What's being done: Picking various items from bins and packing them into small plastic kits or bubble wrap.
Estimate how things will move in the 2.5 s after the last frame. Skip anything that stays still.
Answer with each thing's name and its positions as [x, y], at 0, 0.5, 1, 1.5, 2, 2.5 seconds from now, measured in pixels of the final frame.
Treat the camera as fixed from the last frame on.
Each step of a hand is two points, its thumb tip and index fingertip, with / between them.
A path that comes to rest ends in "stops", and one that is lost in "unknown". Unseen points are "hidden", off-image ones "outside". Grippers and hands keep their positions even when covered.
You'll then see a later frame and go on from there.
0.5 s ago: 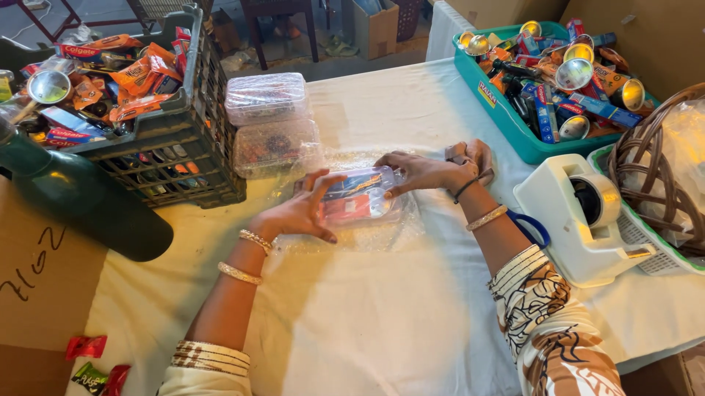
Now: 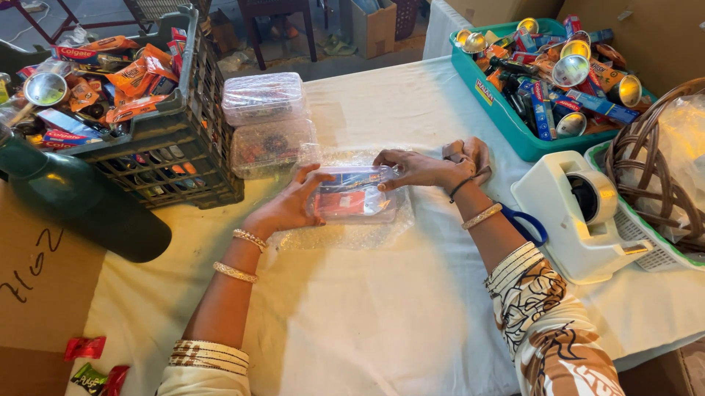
left hand: [323, 228]/[333, 179] [326, 230]/[330, 174] [325, 228]/[330, 180] [327, 228]/[330, 178] [328, 226]/[330, 177] [322, 173]/[329, 144]
right hand: [380, 192]/[375, 169] [389, 173]/[381, 169] [384, 163]/[393, 139] [384, 166]/[376, 157] [371, 176]/[367, 173] [372, 202]/[365, 185]

